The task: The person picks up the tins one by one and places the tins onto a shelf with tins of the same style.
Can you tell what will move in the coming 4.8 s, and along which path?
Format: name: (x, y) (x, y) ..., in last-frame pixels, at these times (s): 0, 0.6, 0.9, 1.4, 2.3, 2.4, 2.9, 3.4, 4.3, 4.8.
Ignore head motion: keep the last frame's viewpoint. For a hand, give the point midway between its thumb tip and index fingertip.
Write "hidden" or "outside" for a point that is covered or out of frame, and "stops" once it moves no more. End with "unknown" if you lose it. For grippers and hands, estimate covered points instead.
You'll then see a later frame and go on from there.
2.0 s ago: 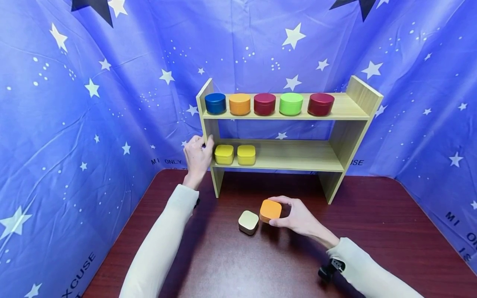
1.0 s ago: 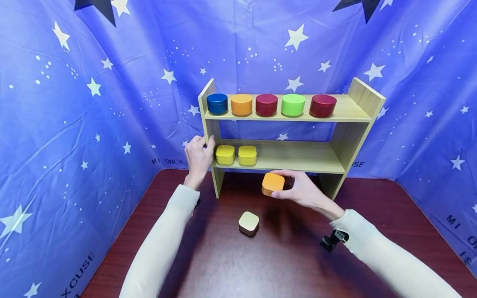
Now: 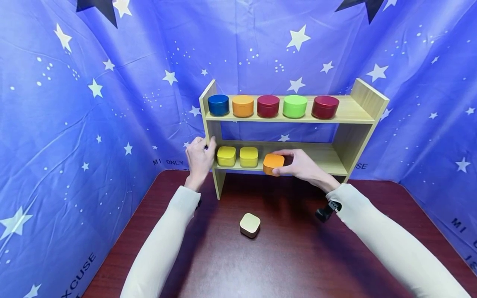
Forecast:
right hand: (275, 163) (275, 159) (276, 158) (276, 158) (295, 169) (296, 171) (293, 183) (285, 191) (273, 210) (264, 216)

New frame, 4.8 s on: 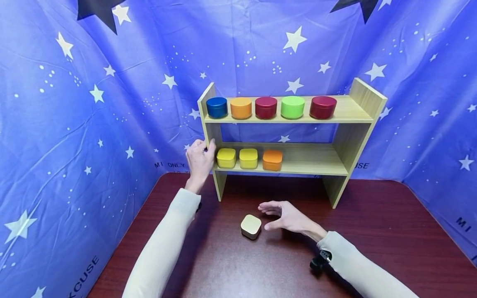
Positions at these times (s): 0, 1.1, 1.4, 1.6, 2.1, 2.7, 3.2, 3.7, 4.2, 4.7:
gold square tin: (250, 227) (249, 228) (250, 228) (250, 229) (249, 228) (251, 225) (256, 217) (267, 203) (280, 187) (290, 176)
right hand: (265, 218) (255, 231) (255, 231) (255, 231) (254, 230) (255, 227) (261, 219) (271, 204) (285, 187) (295, 175)

